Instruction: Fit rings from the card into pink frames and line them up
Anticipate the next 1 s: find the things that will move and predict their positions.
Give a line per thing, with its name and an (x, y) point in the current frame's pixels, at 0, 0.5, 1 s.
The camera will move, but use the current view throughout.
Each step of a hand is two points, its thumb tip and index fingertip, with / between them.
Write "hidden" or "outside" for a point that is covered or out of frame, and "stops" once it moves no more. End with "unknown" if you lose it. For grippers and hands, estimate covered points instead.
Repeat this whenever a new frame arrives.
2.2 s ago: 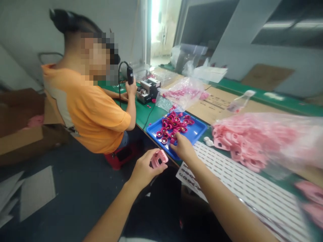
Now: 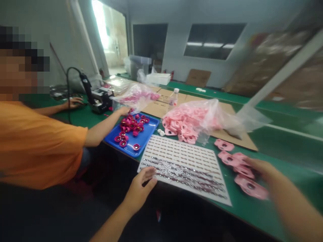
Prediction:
left hand: (155, 178)/(156, 169) (140, 169)/(140, 163) (139, 167)/(141, 163)

